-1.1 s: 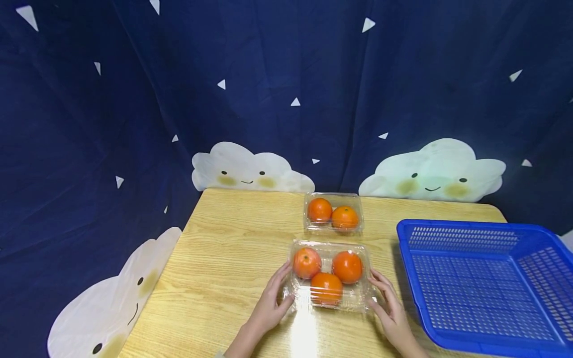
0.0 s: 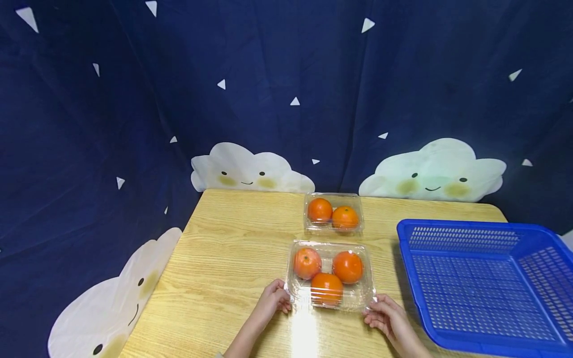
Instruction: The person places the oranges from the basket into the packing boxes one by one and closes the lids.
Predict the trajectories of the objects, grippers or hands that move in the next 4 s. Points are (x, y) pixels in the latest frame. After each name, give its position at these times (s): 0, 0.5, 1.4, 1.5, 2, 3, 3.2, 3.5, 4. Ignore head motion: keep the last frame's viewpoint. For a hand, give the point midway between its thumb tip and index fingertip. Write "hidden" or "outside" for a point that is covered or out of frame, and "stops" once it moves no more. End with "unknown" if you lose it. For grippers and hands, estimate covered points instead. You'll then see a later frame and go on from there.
left hand: (291, 294) (292, 296) (290, 296) (290, 296) (289, 281) (310, 282) stops
right hand: (373, 302) (375, 305) (373, 303) (372, 303) (374, 290) (353, 289) stops

